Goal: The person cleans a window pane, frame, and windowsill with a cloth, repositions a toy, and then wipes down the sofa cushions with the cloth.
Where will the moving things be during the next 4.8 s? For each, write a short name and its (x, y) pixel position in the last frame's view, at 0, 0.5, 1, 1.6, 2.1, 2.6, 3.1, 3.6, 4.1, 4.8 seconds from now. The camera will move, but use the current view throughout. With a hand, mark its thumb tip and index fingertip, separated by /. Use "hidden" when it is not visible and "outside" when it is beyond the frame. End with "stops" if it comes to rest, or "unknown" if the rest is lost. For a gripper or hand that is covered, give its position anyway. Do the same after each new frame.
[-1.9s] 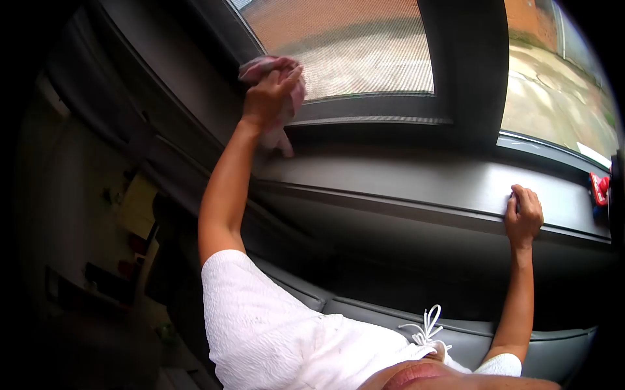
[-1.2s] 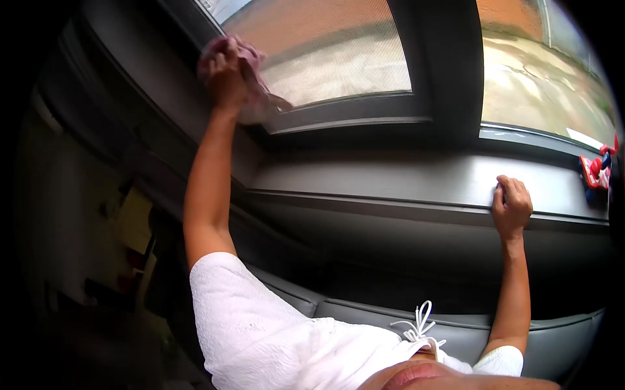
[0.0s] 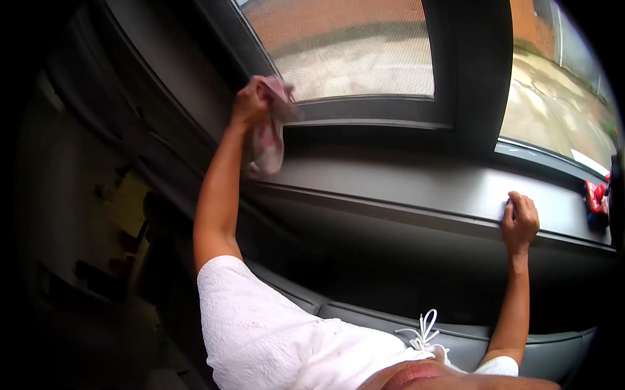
pink and white cloth: (270, 119) (292, 101) (293, 100) (290, 101) (292, 102) (292, 102) (290, 101) (292, 104) (293, 150) (286, 142)
left hand: (274, 93)/(267, 79) (288, 70)/(257, 52) (289, 70)/(256, 54) (289, 71)/(258, 51) (290, 72)/(257, 53) (289, 73)/(257, 52) (289, 72)/(257, 52) (293, 73)/(259, 49) (276, 115)/(266, 118) (288, 126)/(272, 117)

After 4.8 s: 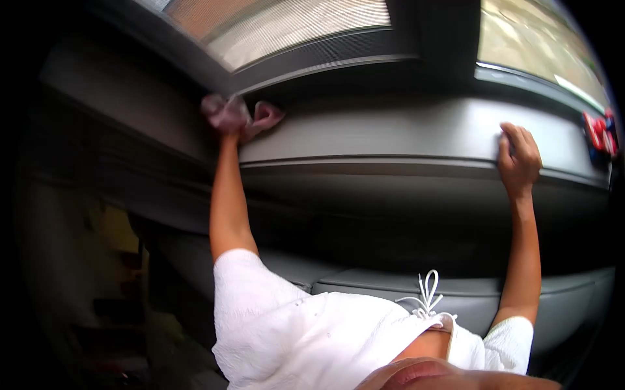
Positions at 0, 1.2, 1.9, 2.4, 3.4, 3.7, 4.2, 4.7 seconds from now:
pink and white cloth: (237, 116) (477, 143) (249, 136) (239, 155) (260, 153) (263, 155) (274, 160) (270, 167)
left hand: (234, 99)/(214, 95) (475, 118)/(475, 104) (242, 130)/(238, 125) (232, 152)/(224, 139) (246, 148)/(236, 148) (245, 149)/(234, 148) (252, 154)/(236, 152) (251, 161)/(208, 152)
right hand: (508, 133)/(504, 124) (513, 131)/(514, 117) (513, 138)/(509, 127) (508, 135)/(506, 129) (512, 132)/(509, 122) (514, 128)/(512, 119) (482, 111)/(484, 102) (418, 139)/(422, 117)

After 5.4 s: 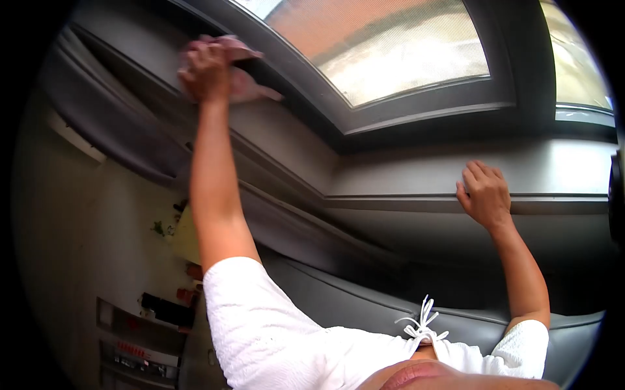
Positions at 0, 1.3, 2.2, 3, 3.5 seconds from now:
pink and white cloth: (229, 68) (339, 198) (448, 224) (380, 244) (405, 256)
left hand: (220, 56)/(211, 47) (341, 192)/(335, 181) (440, 230)/(449, 205) (375, 225)/(375, 213) (384, 239)/(392, 225)

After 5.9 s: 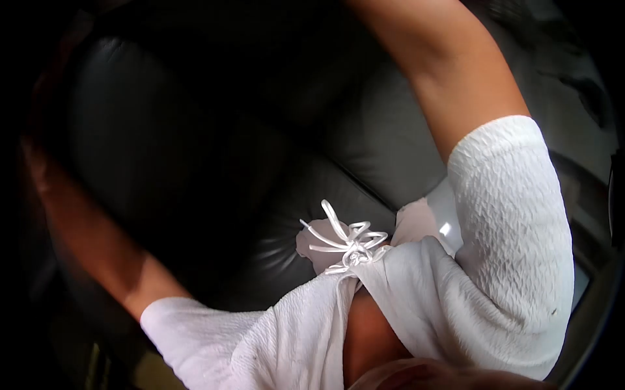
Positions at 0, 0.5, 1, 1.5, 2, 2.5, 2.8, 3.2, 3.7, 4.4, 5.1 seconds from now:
pink and white cloth: hidden hidden hidden hidden (309, 231) (350, 270) (295, 269) (298, 252) (273, 244) (386, 246) (362, 215)

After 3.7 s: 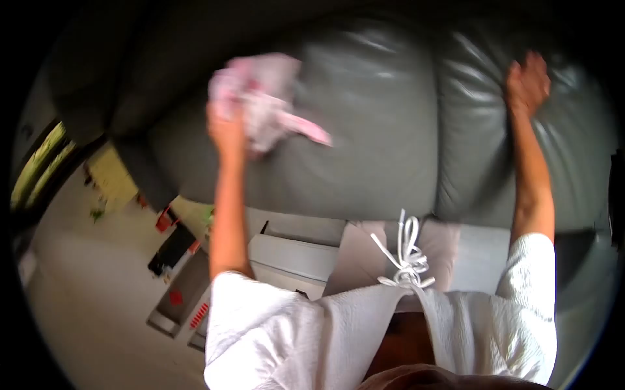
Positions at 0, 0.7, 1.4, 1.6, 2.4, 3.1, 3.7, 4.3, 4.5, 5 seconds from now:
pink and white cloth: (259, 100) (373, 234) (389, 178) (382, 209) (302, 83) (400, 83) (329, 47) outside outside (519, 238)
left hand: (247, 99)/(233, 94) (387, 233)/(392, 220) (404, 189)/(401, 172) (379, 201)/(377, 184) (336, 85)/(322, 66) (344, 76)/(379, 59) (333, 70)/(317, 60) (352, 98)/(317, 70) (336, 104)/(305, 76) (374, 69)/(353, 16)
right hand: (514, 61)/(529, 49) (456, 52)/(473, 37) (465, 64)/(484, 49) (472, 67)/(491, 52) (357, 119)/(348, 87) (488, 88)/(476, 78) (308, 50)/(315, 27) (321, 3)/(313, 0) outside (522, 231)/(518, 218)

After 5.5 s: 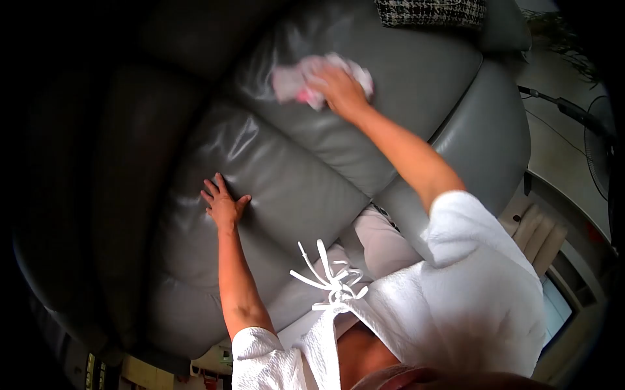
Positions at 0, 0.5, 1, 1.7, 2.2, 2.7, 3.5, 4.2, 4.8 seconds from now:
pink and white cloth: (320, 81) (411, 189) (375, 73) (450, 78) (252, 150) (344, 245) outside (112, 55) (217, 116)
left hand: (248, 200)/(216, 173) (247, 196)/(218, 172) (245, 199)/(216, 173) (236, 192)/(210, 163) (225, 183)/(202, 154) (231, 187)/(205, 156) (226, 188)/(201, 155) (225, 186)/(199, 155) (232, 222)/(218, 203)
right hand: (329, 93)/(313, 83) (415, 188)/(406, 178) (383, 90)/(368, 77) (438, 74)/(448, 59) (261, 169)/(240, 158) (324, 256)/(315, 247) outside (102, 65)/(93, 49) (225, 129)/(198, 118)

